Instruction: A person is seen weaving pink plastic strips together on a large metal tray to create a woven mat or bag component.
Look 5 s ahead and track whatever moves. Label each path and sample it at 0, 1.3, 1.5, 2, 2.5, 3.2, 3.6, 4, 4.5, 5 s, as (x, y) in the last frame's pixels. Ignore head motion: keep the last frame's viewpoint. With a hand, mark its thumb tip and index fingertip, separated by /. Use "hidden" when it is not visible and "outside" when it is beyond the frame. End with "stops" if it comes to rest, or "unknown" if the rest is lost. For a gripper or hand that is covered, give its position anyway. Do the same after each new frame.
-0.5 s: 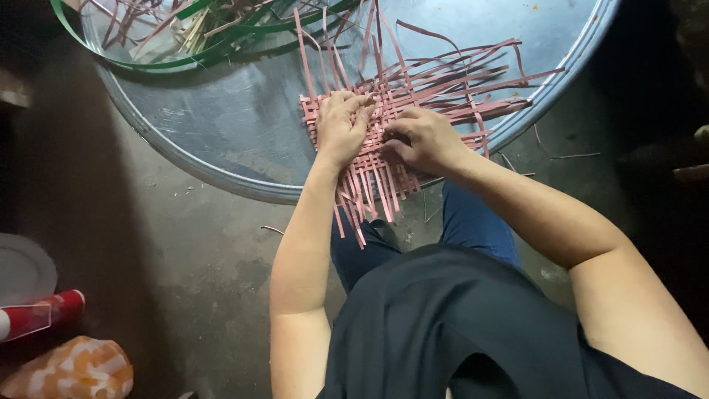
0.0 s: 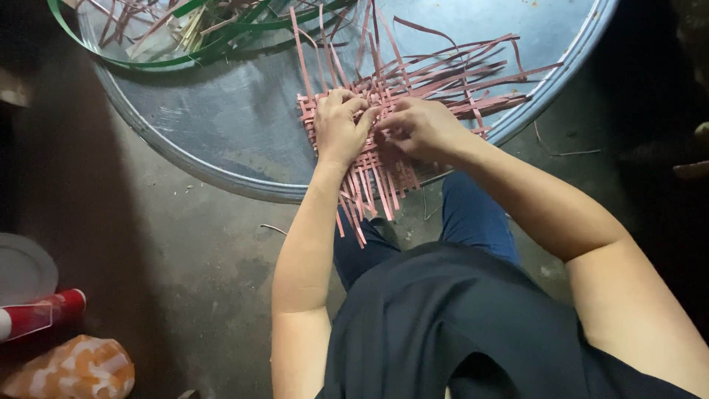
left hand: (379, 107)/(368, 110) (375, 114)/(374, 114) (378, 118)/(375, 116) (375, 132)/(373, 126) (371, 137)/(378, 137) (370, 133)/(377, 133) (369, 130)/(378, 127) (377, 115)/(380, 107) (377, 111)/(378, 101) (377, 107)/(373, 96)
right hand: (387, 143)/(377, 132) (388, 129)/(388, 141) (390, 128)/(390, 139) (390, 151)/(397, 145) (387, 153)/(396, 140) (386, 155)/(394, 144) (388, 155)/(392, 140) (393, 156)/(389, 141) (400, 158)/(398, 144) (393, 146)/(390, 131)

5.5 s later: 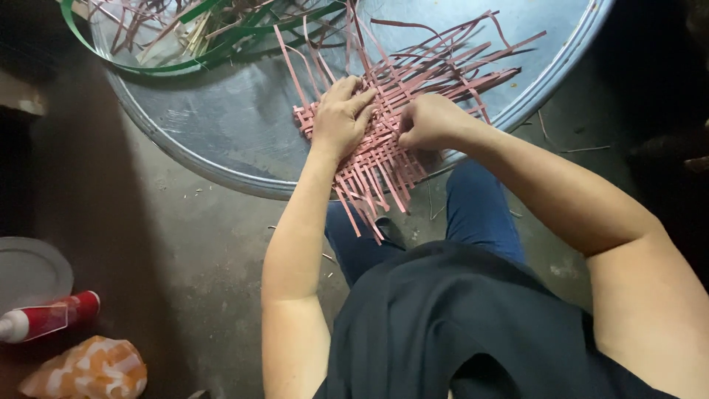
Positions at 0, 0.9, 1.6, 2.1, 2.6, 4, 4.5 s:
left hand: (376, 105)/(376, 93) (376, 106)/(374, 95) (370, 102)/(372, 93) (377, 114)/(368, 103) (376, 119)/(372, 118) (381, 143)/(377, 134) (379, 142)/(378, 137)
right hand: (399, 142)/(402, 140) (401, 157)/(401, 166) (402, 179)/(401, 177) (406, 162)/(389, 158) (406, 168)/(397, 149) (381, 116)/(380, 115) (380, 121)/(378, 118)

